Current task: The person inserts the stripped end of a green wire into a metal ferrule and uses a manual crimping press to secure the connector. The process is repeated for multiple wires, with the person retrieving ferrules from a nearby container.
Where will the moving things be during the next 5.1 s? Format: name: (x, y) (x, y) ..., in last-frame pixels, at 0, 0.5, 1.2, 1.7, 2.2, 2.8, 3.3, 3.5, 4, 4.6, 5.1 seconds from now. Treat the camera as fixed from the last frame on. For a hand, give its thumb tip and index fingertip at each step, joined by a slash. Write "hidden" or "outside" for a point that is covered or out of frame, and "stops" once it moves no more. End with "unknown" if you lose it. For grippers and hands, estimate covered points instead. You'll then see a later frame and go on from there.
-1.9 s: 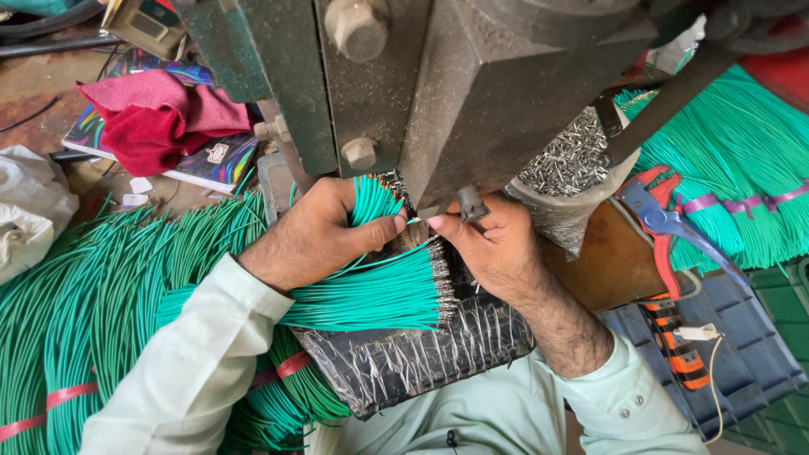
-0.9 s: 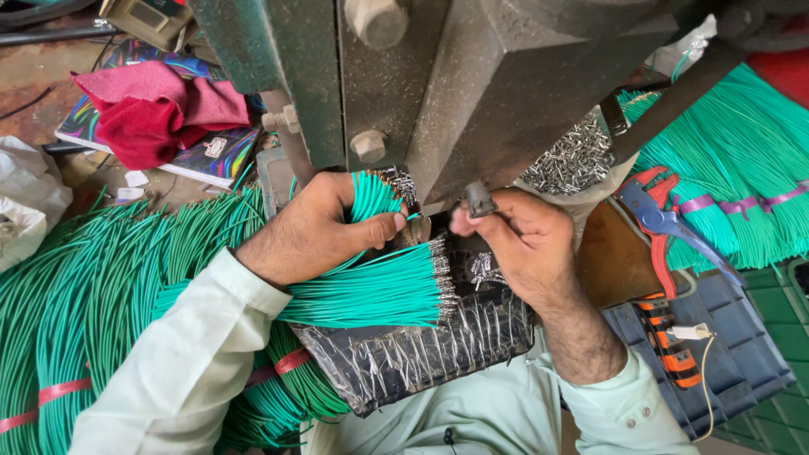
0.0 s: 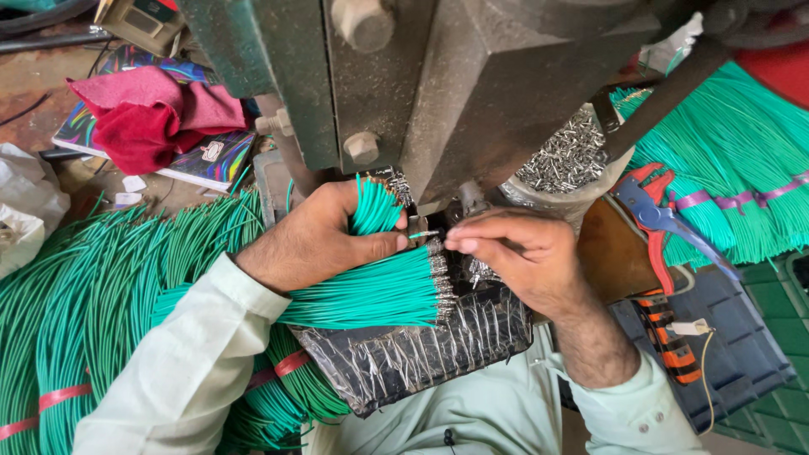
left hand: (405, 243)/(398, 233) (403, 235)/(396, 230) (402, 227)/(393, 236) (407, 235)/(398, 235) (404, 227)/(390, 233) (397, 224)/(393, 231) (394, 236)/(396, 228) (394, 240)/(396, 232) (394, 230)/(388, 239) (395, 225)/(388, 233) (403, 237)/(399, 229)
right hand: (467, 245)/(459, 232) (487, 218)/(484, 216) (440, 221)/(448, 223) (465, 243)/(460, 232) (473, 224)/(468, 215) (438, 216)/(445, 219) (476, 278)/(467, 268) (470, 282)/(469, 271) (450, 219)/(447, 210) (437, 217)/(438, 217) (490, 257)/(489, 246)

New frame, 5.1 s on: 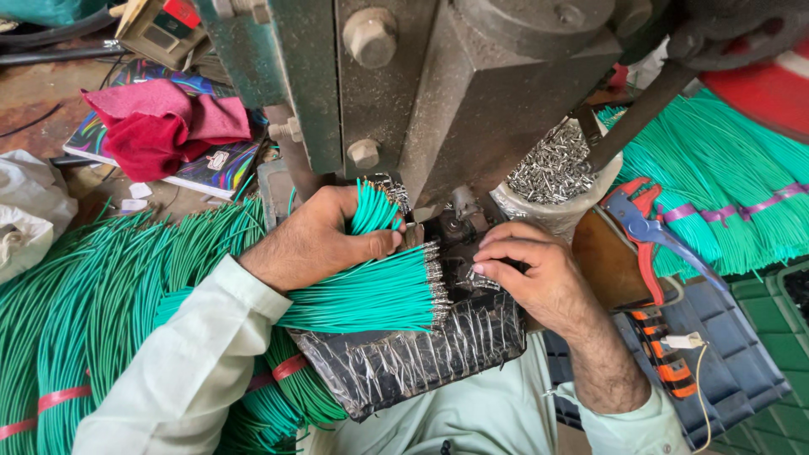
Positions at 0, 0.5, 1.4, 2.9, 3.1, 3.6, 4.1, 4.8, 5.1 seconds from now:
left hand: (397, 246)/(393, 238) (391, 236)/(385, 242) (390, 242)/(392, 236) (395, 228)/(375, 248) (394, 228)/(381, 245) (394, 233)/(385, 244) (396, 246)/(393, 235) (395, 239)/(390, 242) (395, 238)/(390, 241)
right hand: (482, 266)/(481, 255) (440, 227)/(438, 223) (466, 269)/(470, 256) (483, 260)/(474, 250) (478, 257)/(472, 246) (440, 238)/(441, 224) (488, 275)/(487, 263) (434, 229)/(440, 230) (438, 228)/(441, 236)

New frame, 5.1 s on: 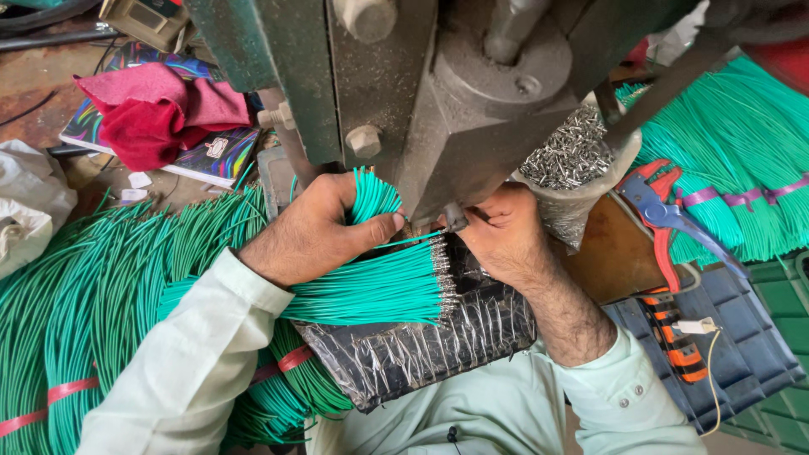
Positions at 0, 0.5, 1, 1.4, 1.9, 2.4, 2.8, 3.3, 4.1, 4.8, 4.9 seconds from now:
left hand: (398, 225)/(393, 227) (398, 249)/(395, 224) (398, 229)/(392, 226) (396, 225)/(394, 227) (399, 243)/(396, 227) (401, 227)/(391, 231) (398, 223)/(396, 222) (403, 241)/(398, 226) (397, 225)/(395, 225) (396, 232)/(398, 222) (399, 245)/(399, 224)
right hand: (444, 213)/(447, 221) (490, 264)/(478, 254) (455, 214)/(451, 209) (438, 216)/(441, 215) (468, 251)/(460, 242) (478, 214)/(471, 210) (440, 216)/(444, 217) (463, 249)/(457, 240) (452, 213)/(450, 209) (444, 230)/(440, 220) (462, 247)/(453, 238)

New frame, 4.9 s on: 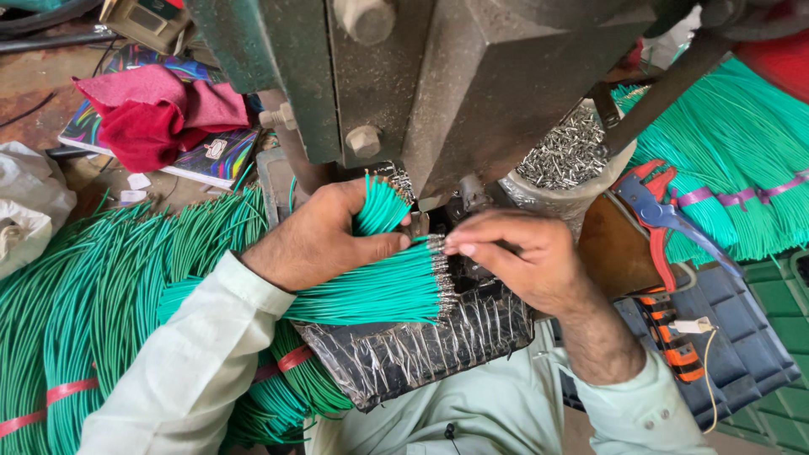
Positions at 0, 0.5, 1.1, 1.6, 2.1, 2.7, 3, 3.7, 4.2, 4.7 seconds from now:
bundle of green wires: (380, 209) (380, 197) (380, 197) (385, 200) (381, 195) (379, 194) (383, 206) (380, 197) (378, 192) (389, 218)
left hand: (403, 244)/(402, 224) (403, 227)/(401, 226) (400, 224)/(398, 222) (408, 235)/(407, 225) (405, 223)/(398, 227) (405, 222)/(400, 224) (406, 241)/(403, 228) (405, 223)/(396, 227) (403, 221)/(395, 226) (410, 259)/(407, 235)
right hand: (464, 247)/(456, 238) (468, 217)/(459, 213) (445, 215)/(448, 214) (509, 274)/(505, 266) (459, 214)/(456, 206) (446, 221)/(445, 215) (505, 277)/(502, 260) (452, 211)/(448, 209) (442, 211)/(443, 214) (492, 284)/(489, 272)

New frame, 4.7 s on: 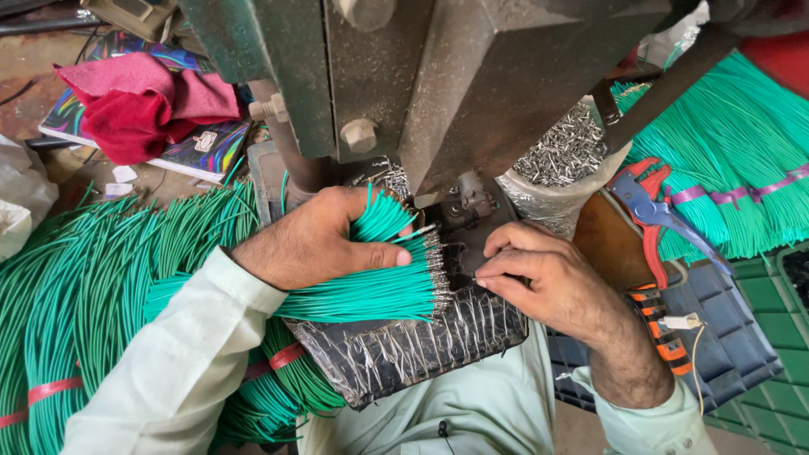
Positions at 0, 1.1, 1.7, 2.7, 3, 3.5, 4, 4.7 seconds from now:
bundle of green wires: (380, 219) (367, 195) (381, 220) (371, 198) (369, 196) (369, 194) (364, 199) (365, 202)
left hand: (402, 259)/(399, 236) (388, 222)/(392, 215) (397, 257)/(400, 242) (397, 229)/(393, 231) (397, 232)/(389, 229) (393, 224)/(388, 222) (389, 222)/(386, 221) (394, 231)/(389, 229)
right hand: (485, 284)/(482, 271) (435, 217)/(436, 218) (561, 159)/(556, 148) (584, 407)/(568, 395) (570, 388)/(553, 375) (496, 242)/(490, 223) (440, 214)/(440, 209) (450, 237)/(444, 228)

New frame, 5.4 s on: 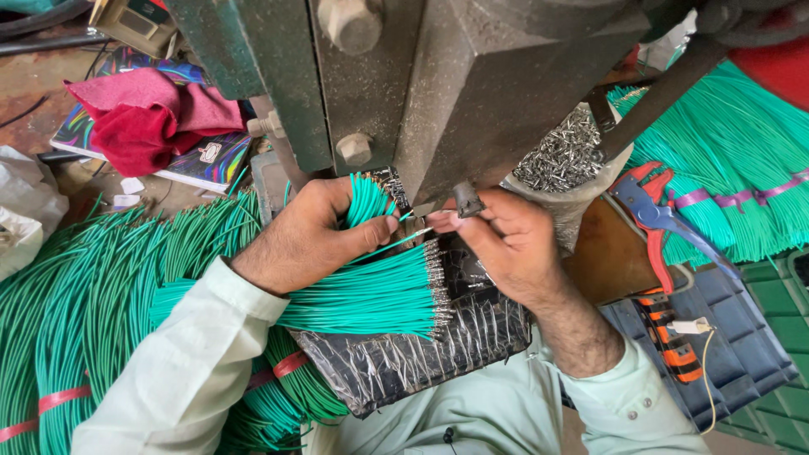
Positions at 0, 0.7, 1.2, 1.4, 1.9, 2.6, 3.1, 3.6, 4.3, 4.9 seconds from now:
right hand: (458, 223)/(453, 213) (438, 230)/(438, 224) (487, 265)/(486, 256) (483, 231)/(482, 224) (432, 222)/(441, 224) (495, 265)/(495, 248) (460, 222)/(454, 217) (436, 218)/(439, 221) (487, 259)/(485, 244) (433, 222)/(440, 222)

